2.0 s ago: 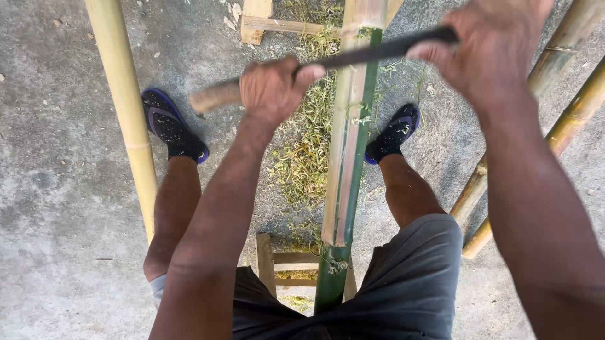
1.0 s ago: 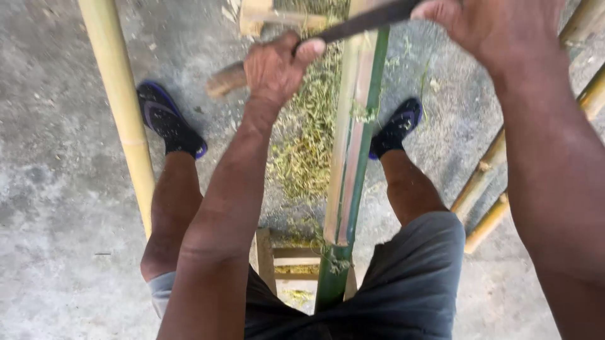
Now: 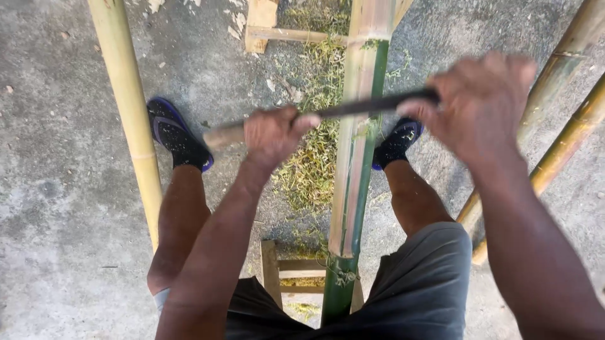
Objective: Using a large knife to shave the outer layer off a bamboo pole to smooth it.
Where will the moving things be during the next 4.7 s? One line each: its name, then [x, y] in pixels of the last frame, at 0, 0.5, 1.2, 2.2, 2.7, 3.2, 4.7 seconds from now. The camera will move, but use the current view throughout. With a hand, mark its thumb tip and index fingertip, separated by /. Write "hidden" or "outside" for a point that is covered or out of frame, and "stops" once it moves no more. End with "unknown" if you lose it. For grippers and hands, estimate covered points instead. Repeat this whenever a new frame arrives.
large knife with wooden handle: [340, 110] [340, 101] [339, 77] [348, 84] [335, 151] [338, 139] [322, 218]
left hand: [313, 118]/[293, 124] [312, 112]/[298, 121] [313, 94]/[296, 103] [331, 95]/[298, 99] [322, 160]/[294, 161] [319, 153]/[293, 154] [310, 225]/[283, 219]
right hand: [409, 106]/[435, 86] [399, 94]/[427, 72] [411, 71]/[431, 52] [422, 89]/[447, 76] [403, 159]/[429, 142] [405, 147]/[425, 135] [376, 233]/[398, 215]

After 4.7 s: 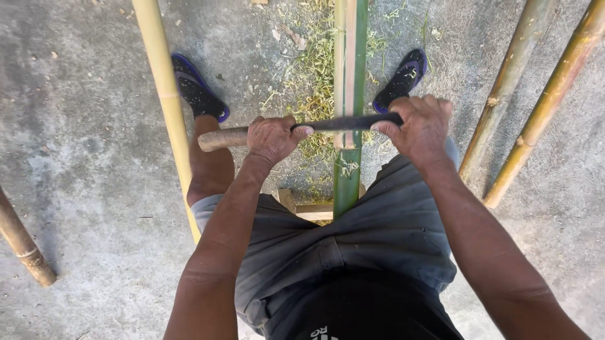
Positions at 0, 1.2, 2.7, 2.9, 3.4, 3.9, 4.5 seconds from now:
large knife with wooden handle: [323, 125] [234, 120] [318, 61] [346, 63] outside outside [318, 89]
partly shaved green bamboo pole: [350, 71] [341, 66] [343, 46] stops
left hand: [313, 131]/[289, 135] [244, 145]/[246, 147] [302, 94]/[303, 105] [331, 78]/[314, 87] outside/[289, 6] outside [309, 89]/[283, 102]
right hand: [371, 129]/[392, 117] [325, 186]/[354, 159] [383, 145]/[396, 122] [397, 82]/[415, 48] outside unknown

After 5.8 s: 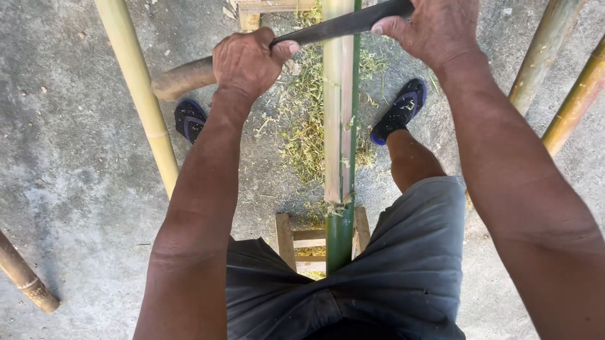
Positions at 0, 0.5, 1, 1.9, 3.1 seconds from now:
large knife with wooden handle: [317, 32] [317, 106] [317, 12] [320, 147] [317, 135]
left hand: [299, 46]/[270, 53] [297, 113]/[271, 127] [301, 28]/[275, 30] [303, 156]/[279, 167] [296, 142]/[272, 154]
right hand: [378, 35]/[397, 15] [370, 106]/[398, 96] [375, 13]/[400, 3] [369, 149]/[388, 131] [365, 135]/[386, 119]

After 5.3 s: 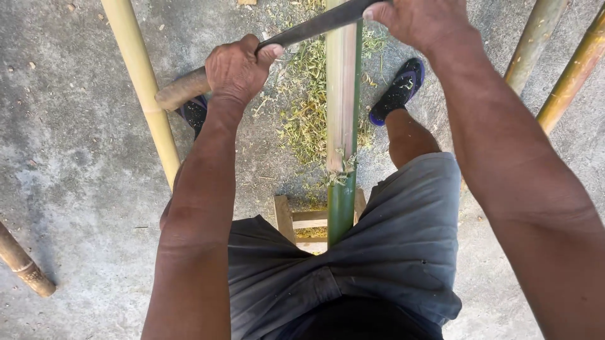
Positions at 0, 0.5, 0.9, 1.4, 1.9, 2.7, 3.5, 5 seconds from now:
large knife with wooden handle: [302, 31] [304, 150] [302, 38] [301, 149] [300, 68] [296, 39] [310, 145] [306, 123]
left hand: [281, 49]/[256, 60] [282, 158]/[259, 164] [281, 51]/[254, 61] [286, 154]/[261, 165] [277, 79]/[257, 94] [280, 54]/[252, 70] [289, 146]/[265, 154] [286, 134]/[265, 141]
right hand: [367, 21]/[379, 11] [357, 149]/[377, 128] [365, 27]/[382, 16] [358, 146]/[377, 129] [368, 52]/[384, 37] unknown

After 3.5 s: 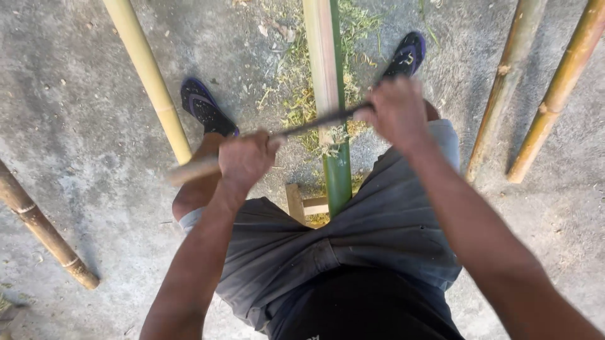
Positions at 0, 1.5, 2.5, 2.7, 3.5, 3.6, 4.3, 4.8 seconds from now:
large knife with wooden handle: [302, 128] [297, 108] [301, 142] [300, 135] [314, 130] [314, 127] [320, 138] [312, 118]
left hand: [282, 131]/[261, 141] [279, 121]/[262, 130] [286, 151]/[269, 155] [284, 144]/[269, 146] [303, 123]/[282, 129] [309, 134]/[286, 140] [308, 144]/[289, 147] [294, 121]/[269, 126]
right hand: [353, 114]/[369, 103] [348, 97]/[363, 78] [355, 140]/[370, 121] [352, 132]/[365, 112] [445, 128]/[463, 115] [447, 128]/[466, 115] [389, 130]/[411, 104] [355, 112]/[367, 96]

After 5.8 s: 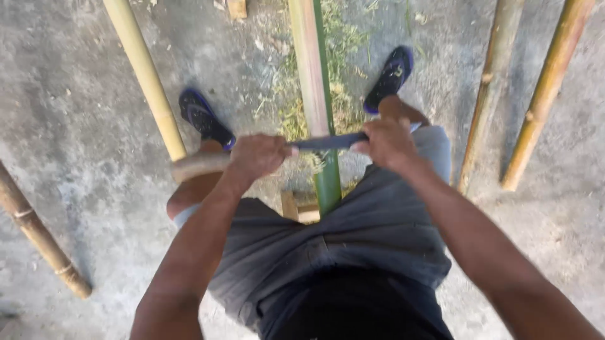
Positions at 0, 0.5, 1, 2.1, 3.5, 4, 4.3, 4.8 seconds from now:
large knife with wooden handle: [310, 144] [309, 139] [303, 114] [308, 132] [303, 133] [302, 141] [307, 143] [305, 128]
left hand: [291, 134]/[279, 137] [298, 147]/[283, 152] [296, 126]/[280, 138] [298, 136]/[280, 146] [293, 138]/[275, 146] [294, 141]/[277, 145] [296, 147]/[281, 150] [294, 133]/[277, 140]
right hand: [351, 131]/[365, 116] [353, 141]/[371, 126] [351, 117]/[370, 104] [350, 128]/[373, 112] [348, 129]/[366, 116] [352, 125]/[366, 113] [353, 128]/[365, 116] [355, 122]/[365, 116]

